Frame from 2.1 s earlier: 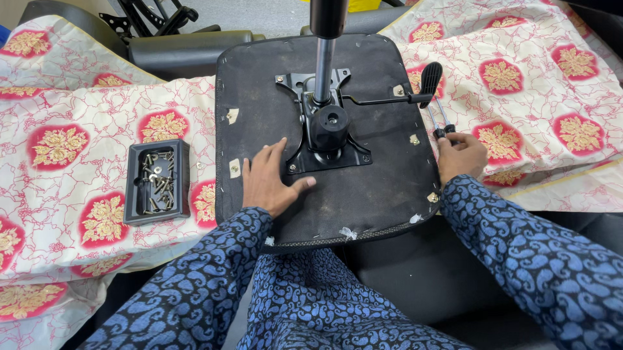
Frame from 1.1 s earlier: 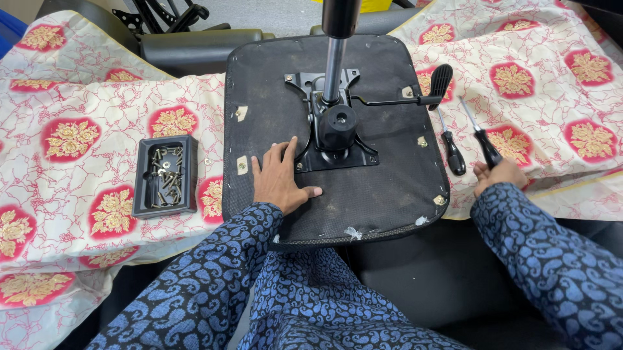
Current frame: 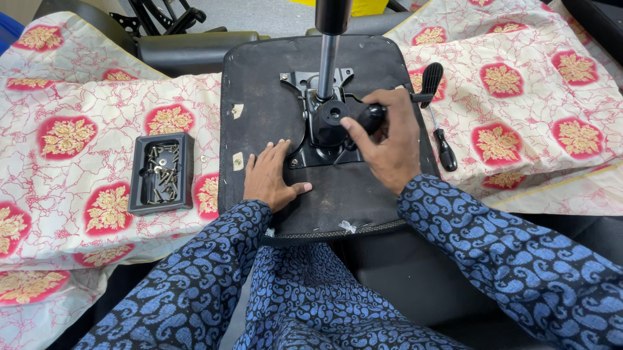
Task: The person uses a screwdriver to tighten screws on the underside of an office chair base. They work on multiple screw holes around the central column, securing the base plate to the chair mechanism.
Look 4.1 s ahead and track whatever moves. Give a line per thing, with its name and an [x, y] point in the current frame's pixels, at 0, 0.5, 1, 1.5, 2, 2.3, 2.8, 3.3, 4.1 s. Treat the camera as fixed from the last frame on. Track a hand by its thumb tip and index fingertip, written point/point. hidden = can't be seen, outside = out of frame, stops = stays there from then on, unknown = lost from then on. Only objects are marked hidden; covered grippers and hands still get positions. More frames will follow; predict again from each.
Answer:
black-handled screwdriver: [366, 122] [345, 122] [326, 114] [316, 116] [313, 118] [305, 118] [301, 116] stops
left hand: [310, 191]/[286, 141] [309, 190]/[290, 148] [300, 176]/[291, 152] [298, 170]/[290, 154] stops
right hand: [348, 121]/[370, 100] [332, 127]/[346, 75] [318, 115]/[335, 77] [306, 117]/[320, 80] [301, 120]/[314, 83] [299, 103]/[299, 77] [303, 96]/[294, 80] [317, 82]/[304, 74] [314, 72]/[296, 83]

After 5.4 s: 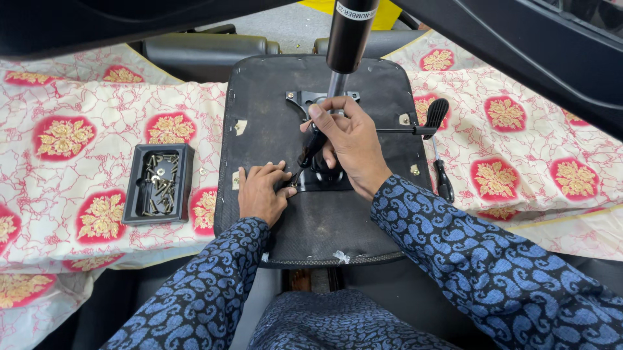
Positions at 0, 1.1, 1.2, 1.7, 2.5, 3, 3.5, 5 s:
right hand: [316, 110]/[312, 117] [302, 121]/[296, 106] [300, 121]/[296, 107] [302, 119]/[299, 108] [306, 123]/[301, 104] [304, 126]/[301, 109] [306, 122]/[301, 109] [310, 123]/[305, 110]

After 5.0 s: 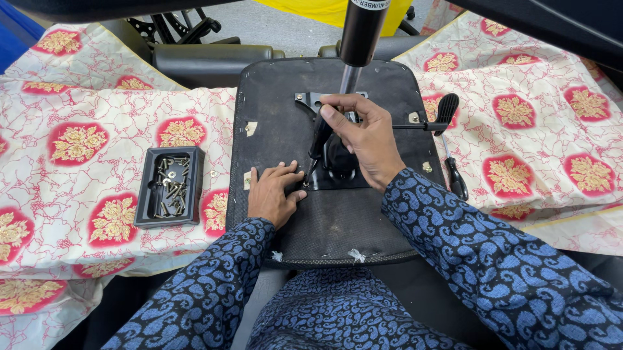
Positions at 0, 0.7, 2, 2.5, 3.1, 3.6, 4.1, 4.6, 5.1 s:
right hand: [327, 114]/[321, 103] [330, 109]/[320, 95] [335, 106]/[321, 97] [335, 102]/[321, 94] [333, 103]/[321, 93] [325, 106]/[315, 92] [316, 112]/[312, 90] [317, 108]/[314, 95] [319, 106]/[319, 98]

